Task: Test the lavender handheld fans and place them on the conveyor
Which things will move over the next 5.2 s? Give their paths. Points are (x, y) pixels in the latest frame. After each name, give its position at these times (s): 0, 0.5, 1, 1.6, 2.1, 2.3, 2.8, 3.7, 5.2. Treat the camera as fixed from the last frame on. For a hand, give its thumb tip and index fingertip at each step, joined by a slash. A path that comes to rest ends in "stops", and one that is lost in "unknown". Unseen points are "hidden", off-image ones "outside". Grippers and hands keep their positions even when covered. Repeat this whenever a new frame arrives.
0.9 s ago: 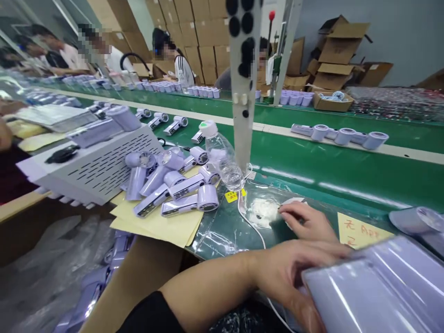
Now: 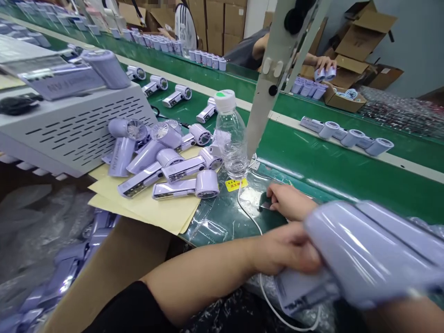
lavender handheld fan: (347, 259) (279, 190) (290, 200) (298, 204) (297, 203) (294, 201) (290, 199) (279, 202) hidden
lavender handheld fan: (406, 236) hidden (366, 199) (373, 196) (397, 208) (400, 208) (416, 208) (300, 196) (407, 151)
thin metal blade: (286, 205) (340, 218) (322, 200) (318, 201) (330, 223) (332, 226) (311, 202) hidden hidden
left hand: (316, 259)/(331, 262) (258, 166)/(293, 199) (267, 186)/(303, 217) (290, 202)/(304, 201) (279, 189)/(303, 215) (275, 185)/(301, 215) (268, 176)/(299, 211) (268, 180)/(296, 197) unknown

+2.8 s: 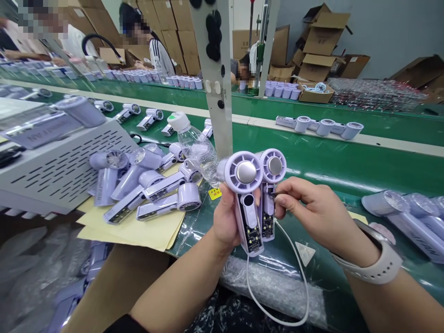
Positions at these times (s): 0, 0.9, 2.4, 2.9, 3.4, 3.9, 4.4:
lavender handheld fan: (246, 197) (260, 201) hidden hidden (245, 188) (256, 183) (243, 176)
lavender handheld fan: (270, 188) (252, 190) (377, 126) (352, 113) stops
lavender handheld fan: (208, 128) (208, 128) (208, 128) (208, 128) (244, 139) (272, 182) (261, 168)
white charging cable: (277, 321) (277, 321) (277, 321) (277, 321) (277, 321) (293, 291) (294, 317)
thin metal blade: (279, 195) hidden hidden (219, 205) stops
left hand: (218, 180)/(260, 206) (248, 182)/(273, 193) unknown
right hand: (276, 195)/(276, 205) (229, 95)/(237, 106) (381, 131)/(388, 128) (304, 128)/(305, 126) (234, 148)/(236, 146) (271, 221)/(266, 219) (276, 218)/(277, 232)

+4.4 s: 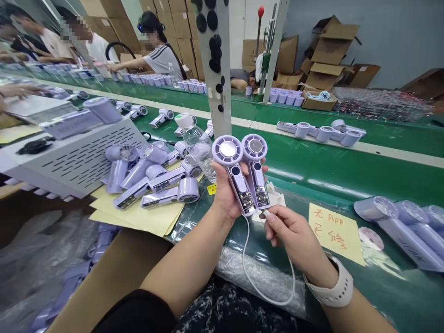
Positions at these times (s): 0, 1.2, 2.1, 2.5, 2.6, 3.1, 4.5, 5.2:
lavender handheld fan: (234, 172) (236, 178) (270, 201) (277, 191) (257, 169) (266, 180) (272, 186) (268, 186)
lavender handheld fan: (257, 169) (259, 183) (286, 218) (292, 191) (300, 191) (299, 193) (299, 191) (300, 201)
white charging cable: (271, 302) (287, 277) stops
off-white wiping cloth: (275, 197) (275, 197) (321, 196) (297, 209) (289, 214) stops
left hand: (212, 153)/(244, 176) (215, 160)/(248, 184) (255, 178)/(276, 218) (266, 197)/(266, 185) (258, 178)/(264, 181) (278, 199)/(274, 183) (283, 195)/(274, 191) (262, 181)/(262, 182)
right hand: (262, 212)/(264, 227) (283, 202)/(282, 198) (312, 187)/(304, 176) (279, 210)/(277, 192) (286, 203)/(287, 191) (294, 202)/(287, 196) (300, 193)/(292, 198) (317, 186)/(293, 190)

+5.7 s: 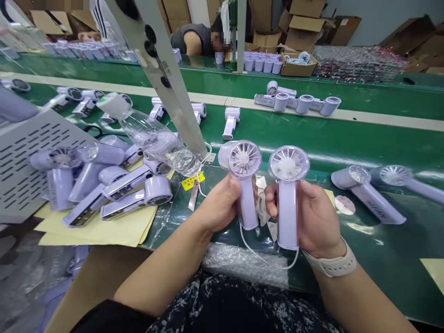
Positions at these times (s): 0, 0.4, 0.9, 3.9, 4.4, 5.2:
lavender handheld fan: (288, 190) (294, 182) (289, 184) hidden hidden hidden
lavender handheld fan: hidden hidden (194, 115) (237, 144) (267, 164) (254, 184)
lavender handheld fan: (231, 121) (231, 121) (231, 121) (251, 142) (281, 157) (261, 161)
white charging cable: (267, 263) (267, 263) (267, 263) (267, 263) (267, 263) (287, 267)
left hand: (242, 181)/(254, 183) (248, 187)/(249, 167) (243, 184)/(243, 169) unknown
right hand: (296, 174)/(281, 187) (306, 171)/(292, 166) (289, 173)/(282, 166) (233, 151)/(236, 148) (272, 174)/(270, 172) (279, 208)/(282, 212)

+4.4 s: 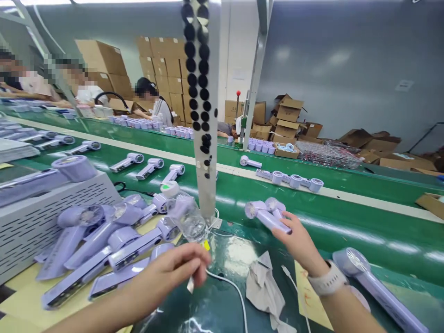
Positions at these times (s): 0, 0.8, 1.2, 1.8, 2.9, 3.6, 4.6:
lavender handheld fan: (265, 216) (249, 239) (242, 238) (241, 245) (240, 258) (240, 239) (274, 271)
lavender handheld fan: (279, 211) (260, 214) (267, 236) (266, 238) (271, 242) (259, 246) (292, 249)
white charging cable: (239, 294) outside outside outside outside outside outside
off-white wiping cloth: (265, 290) (265, 290) (265, 290) (265, 290) hidden (279, 292) (287, 303)
left hand: (219, 265)/(226, 257) (253, 244)/(257, 225) (235, 232)/(255, 237) (231, 244)/(257, 251) (234, 267)/(260, 263) (232, 220)/(251, 245) (269, 258)/(291, 300)
right hand: (270, 228)/(268, 226) (278, 278)/(281, 286) (264, 296)/(264, 319) (268, 294)/(262, 321) (275, 280)/(271, 313) (276, 265)/(272, 274) (277, 281)/(288, 276)

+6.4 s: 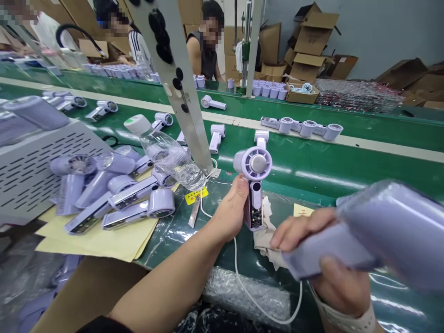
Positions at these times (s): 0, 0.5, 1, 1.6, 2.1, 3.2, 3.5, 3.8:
lavender handheld fan: hidden (256, 189) (258, 192) (265, 195) (259, 191) (251, 185) (251, 188) (262, 198)
lavender handheld fan: (368, 236) (317, 202) (306, 202) (306, 199) (293, 210) (293, 210) (285, 202) (293, 191)
off-white wiping cloth: (268, 240) (268, 240) (268, 240) (268, 240) (269, 254) (256, 228) (258, 255) (258, 255)
right hand: (305, 244)/(297, 224) (292, 203)/(293, 198) (283, 205)/(285, 199) (287, 205)/(286, 201) (267, 227)/(261, 229) (248, 238)/(245, 255) (280, 210)/(273, 200) (284, 207)/(284, 196)

